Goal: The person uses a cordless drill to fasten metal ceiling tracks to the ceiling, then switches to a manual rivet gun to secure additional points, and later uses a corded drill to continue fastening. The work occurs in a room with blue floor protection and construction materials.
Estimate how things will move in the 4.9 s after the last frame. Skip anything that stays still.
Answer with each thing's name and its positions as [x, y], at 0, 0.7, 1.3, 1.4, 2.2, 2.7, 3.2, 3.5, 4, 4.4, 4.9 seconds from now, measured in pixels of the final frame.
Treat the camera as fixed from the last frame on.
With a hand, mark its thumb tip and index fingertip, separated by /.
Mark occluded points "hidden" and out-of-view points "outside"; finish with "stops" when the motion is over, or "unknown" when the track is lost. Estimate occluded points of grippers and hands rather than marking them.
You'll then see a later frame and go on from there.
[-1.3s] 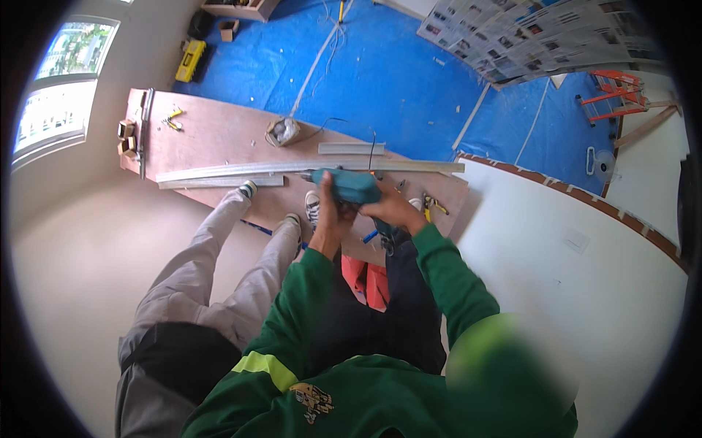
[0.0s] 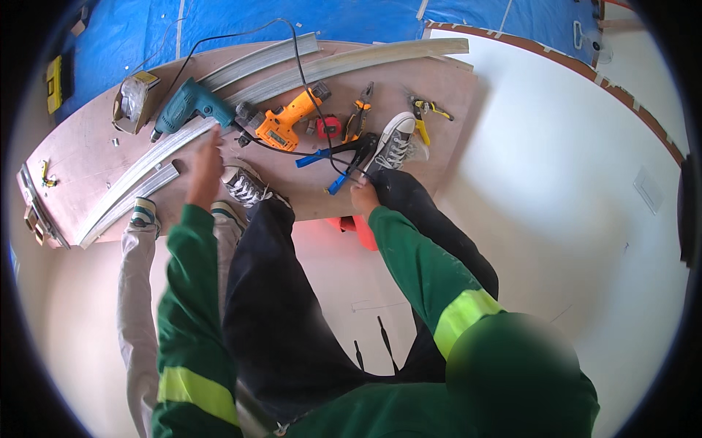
black rivet gun with blue handles: [351, 154] [349, 153] [346, 152] [345, 151] [436, 90] [518, 108] hidden hidden hidden hidden hidden
left hand: [215, 129]/[224, 144] [318, 179]/[311, 178] [323, 208]/[316, 209] [321, 213]/[314, 214] [293, 216]/[296, 210] [432, 356]/[396, 273] unknown
right hand: [350, 180]/[356, 176] [354, 151]/[356, 156] [348, 158]/[347, 162] [347, 157]/[351, 158] [439, 112]/[444, 95] [619, 246]/[599, 236] unknown

